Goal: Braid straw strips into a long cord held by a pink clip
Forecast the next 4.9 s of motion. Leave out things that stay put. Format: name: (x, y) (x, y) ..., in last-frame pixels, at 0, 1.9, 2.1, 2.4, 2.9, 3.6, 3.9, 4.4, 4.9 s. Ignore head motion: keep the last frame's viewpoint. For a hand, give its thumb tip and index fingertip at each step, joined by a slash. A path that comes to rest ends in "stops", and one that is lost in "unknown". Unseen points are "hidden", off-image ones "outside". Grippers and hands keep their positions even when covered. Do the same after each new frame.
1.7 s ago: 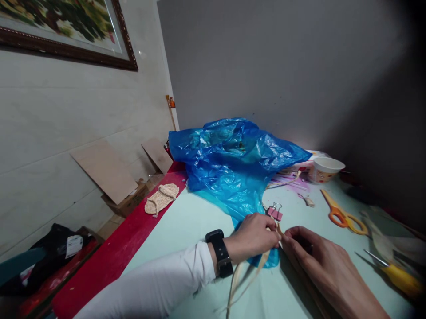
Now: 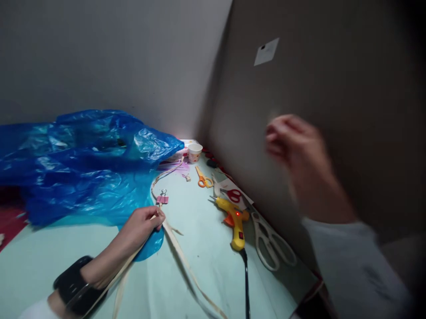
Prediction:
left hand: (167, 218)/(162, 225) (168, 215)/(167, 219) (169, 215)/(168, 215) (169, 215)/(167, 216) (169, 215)/(166, 219) (169, 214)/(168, 218) (169, 215)/(167, 218) (166, 213)/(163, 222) (166, 214)/(164, 219)

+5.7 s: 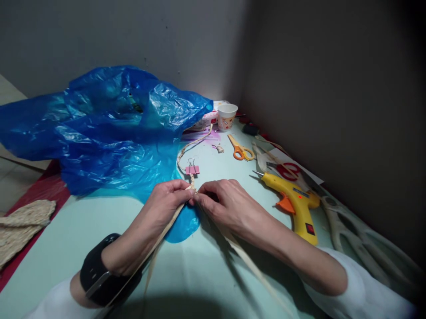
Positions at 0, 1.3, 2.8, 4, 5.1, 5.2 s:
left hand: (197, 194)/(195, 198) (198, 191)/(197, 199) (191, 194)/(189, 198) (182, 221)/(198, 210) (203, 198)/(198, 202) (203, 196)/(199, 202)

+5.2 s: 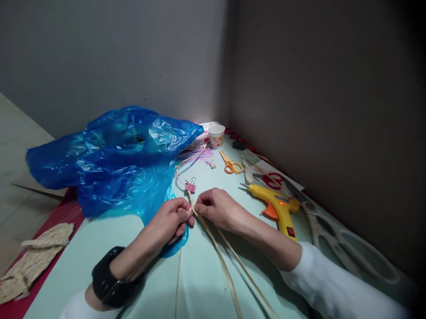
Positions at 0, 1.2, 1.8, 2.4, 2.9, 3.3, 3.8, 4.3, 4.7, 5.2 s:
left hand: (196, 210)/(192, 215) (192, 211)/(194, 215) (195, 210)/(194, 215) (194, 211)/(191, 214) (197, 208)/(189, 203) (195, 210)/(193, 207) (193, 213)/(193, 226) (201, 224)/(204, 229) (174, 207)/(172, 218) (204, 210)/(200, 218)

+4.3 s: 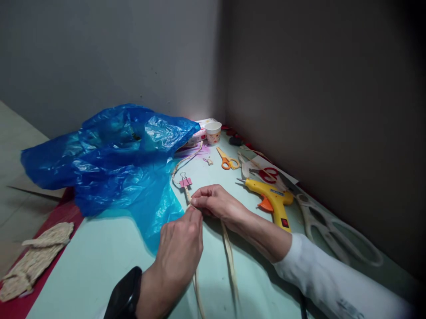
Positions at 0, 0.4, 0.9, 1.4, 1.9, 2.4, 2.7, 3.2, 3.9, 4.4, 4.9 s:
left hand: (199, 218)/(202, 223) (172, 203)/(171, 214) (201, 205)/(198, 212) (197, 203)/(194, 213) (195, 207)/(190, 216) (193, 208)/(183, 218) (191, 207)/(189, 214) (193, 208)/(190, 214) (188, 212)/(190, 221) (189, 210)/(189, 224) (199, 237)/(208, 234)
right hand: (193, 203)/(193, 207) (194, 201)/(195, 206) (193, 200)/(192, 206) (198, 201)/(197, 207) (203, 214)/(200, 218) (198, 236)/(191, 233) (195, 232)/(191, 231) (191, 206)/(192, 214) (191, 206)/(191, 215) (194, 209)/(192, 217) (187, 209)/(187, 217)

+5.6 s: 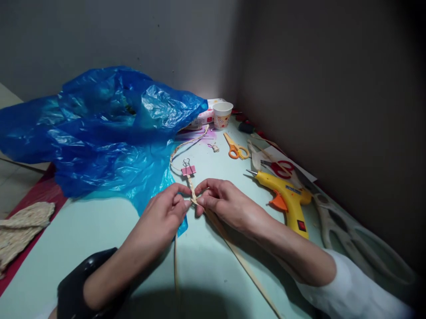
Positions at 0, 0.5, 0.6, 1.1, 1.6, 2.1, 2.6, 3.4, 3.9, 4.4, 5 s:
left hand: (193, 198)/(193, 198) (190, 197)/(192, 211) (193, 197)/(191, 210) (191, 202)/(188, 213) (193, 200)/(191, 208) (197, 203)/(196, 204) (195, 203)/(191, 203) stops
right hand: (199, 199)/(192, 198) (201, 198)/(196, 205) (201, 197)/(195, 205) (200, 212)/(198, 213) (190, 222)/(186, 224) (198, 205)/(193, 202) (205, 195)/(198, 205) (206, 193)/(204, 202) (211, 184)/(209, 188) (197, 202)/(192, 198) (201, 203)/(194, 209)

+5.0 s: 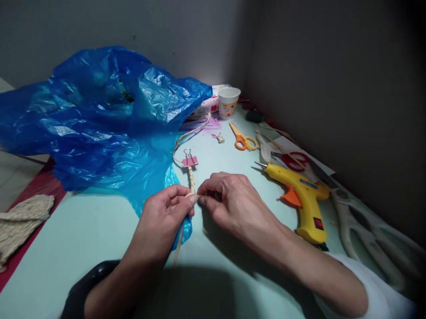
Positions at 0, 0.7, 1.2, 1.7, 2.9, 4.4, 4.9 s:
left hand: (199, 193)/(195, 199) (196, 194)/(194, 201) (192, 198)/(191, 201) (182, 206)/(187, 202) (194, 227)/(199, 219) (198, 187)/(195, 193) (200, 189)/(198, 197)
right hand: (206, 198)/(198, 204) (202, 199)/(203, 210) (197, 199)/(197, 212) (193, 200)/(192, 212) (196, 204)/(193, 212) (202, 197)/(202, 204) (203, 200)/(204, 206)

